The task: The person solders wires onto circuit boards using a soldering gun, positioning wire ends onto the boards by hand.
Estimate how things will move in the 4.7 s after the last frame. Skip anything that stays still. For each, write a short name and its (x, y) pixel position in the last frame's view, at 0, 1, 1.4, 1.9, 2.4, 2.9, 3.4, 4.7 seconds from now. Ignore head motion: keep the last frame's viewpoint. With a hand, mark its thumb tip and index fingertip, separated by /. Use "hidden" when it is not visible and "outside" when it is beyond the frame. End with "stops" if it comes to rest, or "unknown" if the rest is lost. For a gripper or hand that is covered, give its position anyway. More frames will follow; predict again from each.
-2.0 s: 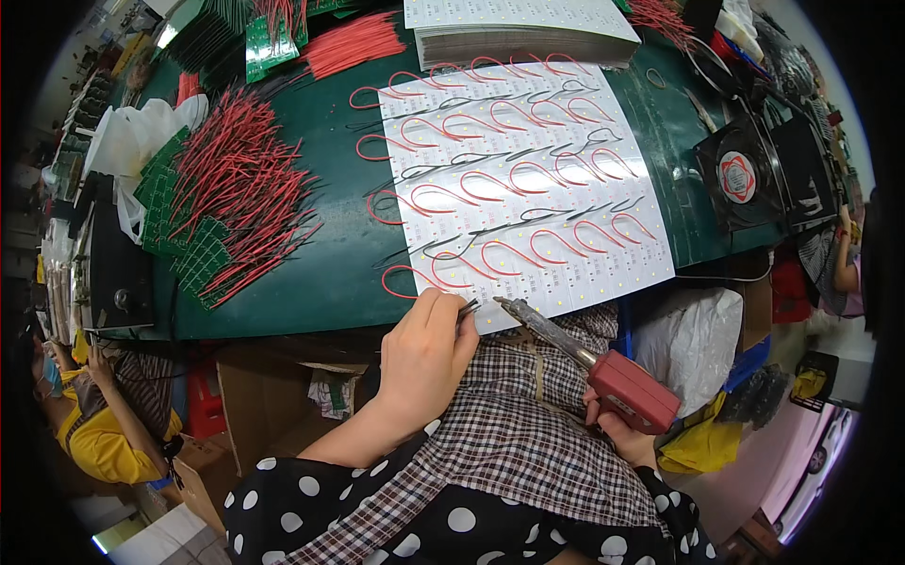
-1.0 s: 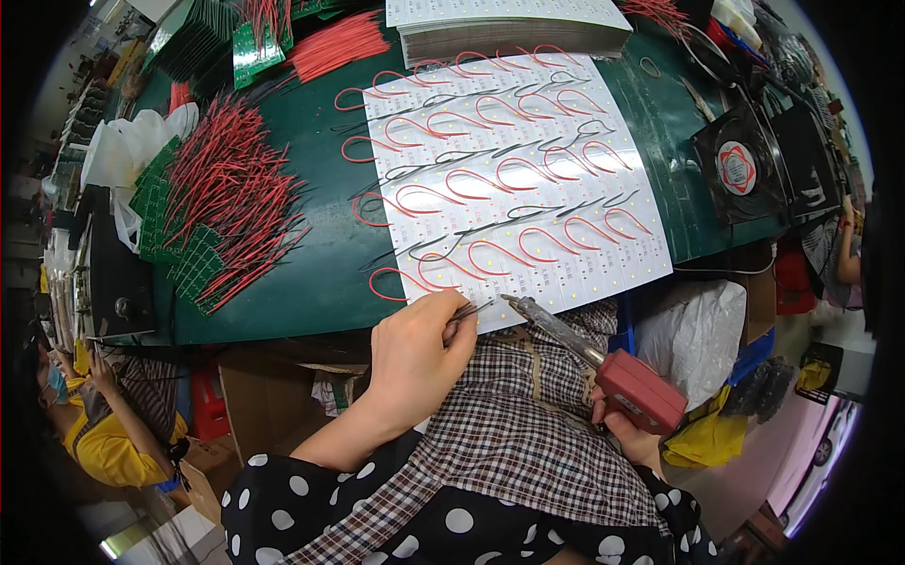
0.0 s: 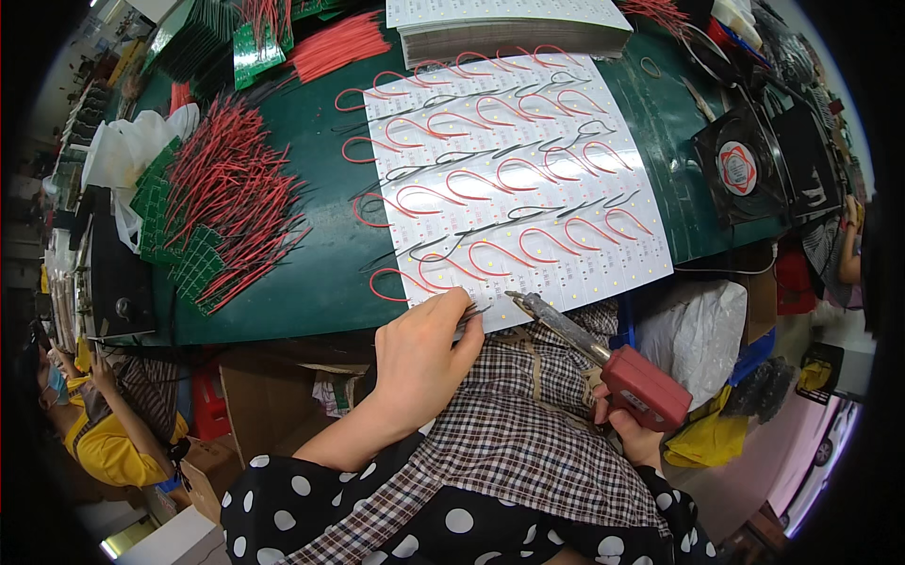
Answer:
red soldering gun: (624, 373) (626, 378) (629, 376) (667, 357) (660, 362) (641, 374) (641, 375) (650, 374)
bunch of thin black wires: (468, 315) (506, 304) (508, 301) (454, 312) (499, 326) (495, 323) (495, 322) (548, 310)
left hand: (474, 321)/(462, 316) (504, 316)/(493, 313) (504, 311)/(492, 308) (471, 312)/(462, 300) (512, 321)/(511, 308) (507, 320)/(499, 315) (507, 320)/(499, 313) (541, 305)/(543, 302)
right hand: (609, 416)/(612, 366) (609, 421)/(622, 363) (607, 419)/(624, 364) (653, 402)/(657, 353) (644, 409)/(649, 358) (621, 417)/(632, 363) (624, 415)/(633, 361) (632, 413)/(645, 360)

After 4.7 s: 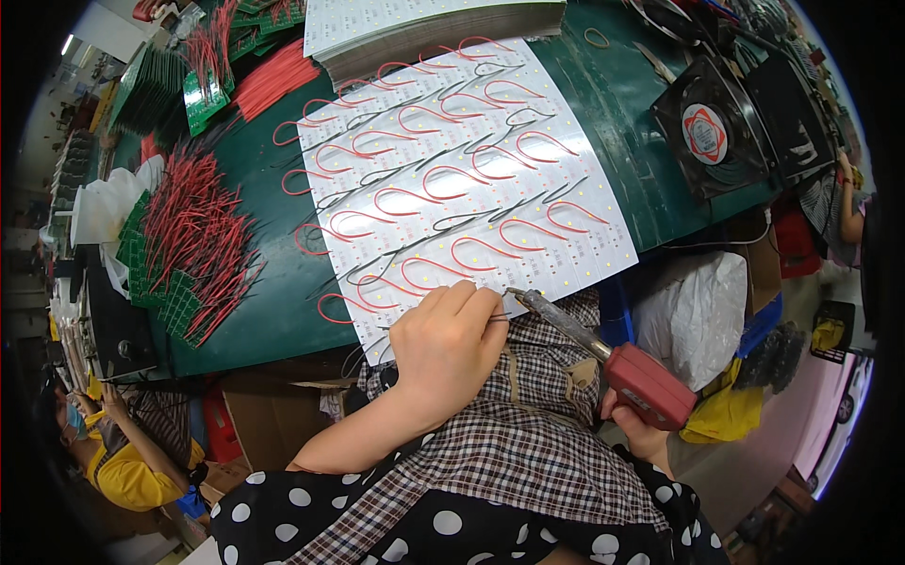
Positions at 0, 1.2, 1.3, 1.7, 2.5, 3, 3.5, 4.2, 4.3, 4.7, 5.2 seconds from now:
red soldering gun: (626, 370) (613, 370) (613, 369) (608, 370) (650, 328) (656, 349) (624, 367) (624, 362) (625, 360) (689, 350) (820, 322)
bunch of thin black wires: (496, 316) (465, 314) (466, 313) (466, 313) (399, 314) (456, 310) (479, 305) (477, 302) (482, 297) (462, 329) (450, 315)
left hand: (490, 312)/(490, 309) (471, 310)/(465, 306) (472, 310)/(466, 306) (472, 307)/(466, 305) (429, 311)/(419, 296) (474, 304)/(467, 294) (485, 304)/(479, 299) (490, 302)/(480, 297) (494, 300)/(483, 294) (482, 314)/(470, 312) (474, 329)/(464, 302)
right hand: (607, 414)/(621, 355) (592, 418)/(606, 359) (595, 416)/(605, 363) (590, 418)/(608, 358) (632, 370)/(646, 335) (634, 390)/(631, 364) (612, 408)/(612, 372) (610, 404)/(613, 368) (614, 402)/(613, 370) (659, 394)/(682, 343) (798, 349)/(812, 322)

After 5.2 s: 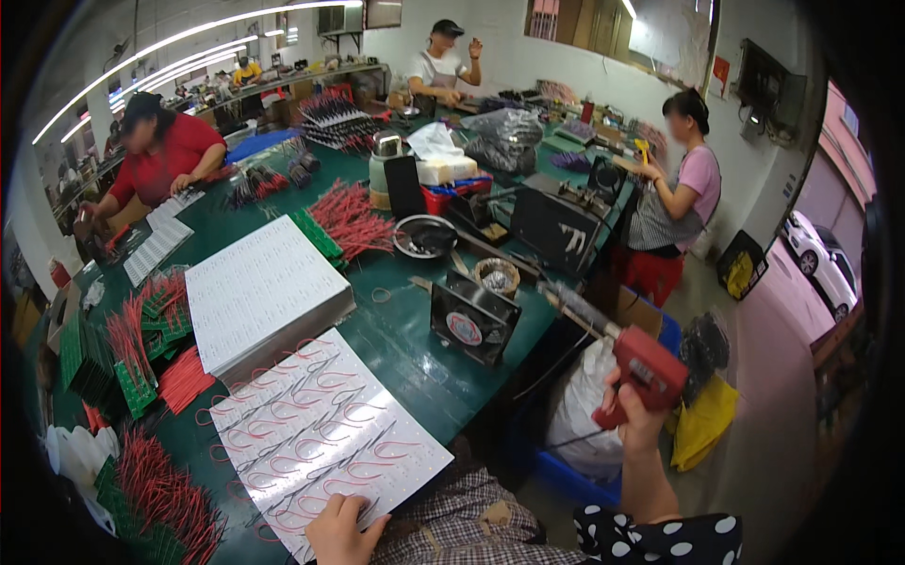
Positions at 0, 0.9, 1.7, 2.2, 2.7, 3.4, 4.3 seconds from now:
red soldering gun: (632, 352) (608, 317) (568, 396) (514, 425) (530, 451) (523, 495) (525, 496)
bunch of thin black wires: (359, 519) (333, 506) (329, 514) (328, 512) (308, 511) (387, 501) (388, 498)
left hand: (383, 522)/(367, 509) (335, 495)/(336, 490) (335, 504)/(333, 500) (335, 502)/(333, 497) (319, 507)/(314, 510) (393, 500)/(385, 500) (393, 500)/(384, 499)
right hand: (624, 386)/(627, 357) (599, 354)/(604, 330) (562, 434)/(563, 401) (516, 460)/(512, 431) (532, 485)/(523, 456) (526, 527)/(516, 498) (524, 529)/(515, 505)

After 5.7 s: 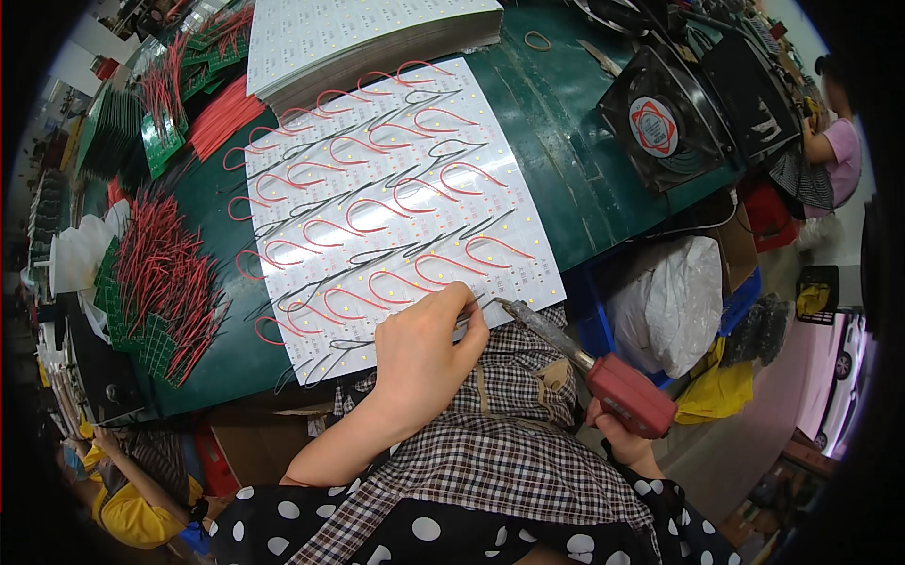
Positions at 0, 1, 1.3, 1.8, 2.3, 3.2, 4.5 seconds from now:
red soldering gun: (608, 379) (622, 371) (648, 359) (628, 371) (626, 373) (662, 363) (647, 370)
bunch of thin black wires: (465, 318) (465, 317) (478, 313) (498, 307) (498, 309) (514, 312) (510, 312)
left hand: (474, 317)/(464, 313) (473, 319)/(462, 313) (498, 310)/(493, 308) (502, 305)/(495, 303) (505, 302)/(497, 306) (530, 311)/(525, 305) (514, 311)/(508, 308)
right hand: (585, 422)/(601, 374) (610, 415)/(611, 370) (634, 406)/(634, 359) (615, 409)/(615, 372) (602, 413)/(608, 373) (648, 405)/(643, 363) (634, 409)/(627, 373)

